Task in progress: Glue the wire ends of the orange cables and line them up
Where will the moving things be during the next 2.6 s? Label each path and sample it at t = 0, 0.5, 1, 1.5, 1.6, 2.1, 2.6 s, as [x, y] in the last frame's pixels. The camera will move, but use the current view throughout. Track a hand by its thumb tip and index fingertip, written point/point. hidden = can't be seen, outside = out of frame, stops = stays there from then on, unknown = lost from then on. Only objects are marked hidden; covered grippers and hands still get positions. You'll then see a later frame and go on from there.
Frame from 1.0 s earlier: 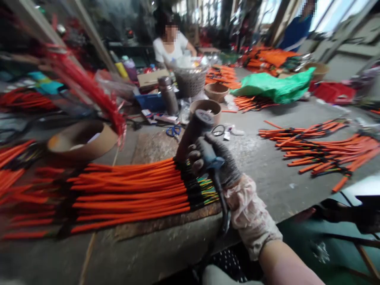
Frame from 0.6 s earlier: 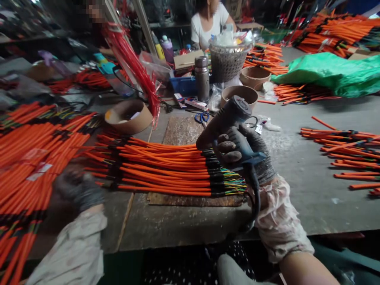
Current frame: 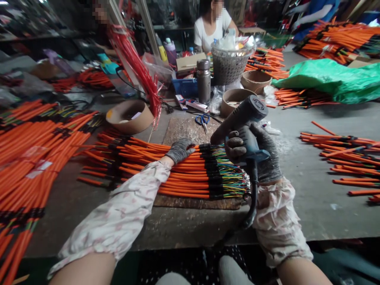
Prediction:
left hand: [193, 149]/[194, 147] [193, 151]/[193, 150] [194, 145]/[194, 142] [186, 145]/[186, 141] [185, 144]/[185, 142] [188, 146]/[189, 145] [197, 141]/[198, 140]
right hand: [247, 121]/[242, 129] [240, 123]/[234, 131] [243, 125]/[238, 135] [239, 125]/[233, 134] [244, 124]/[236, 133] [242, 124]/[235, 132] [252, 128]/[245, 132]

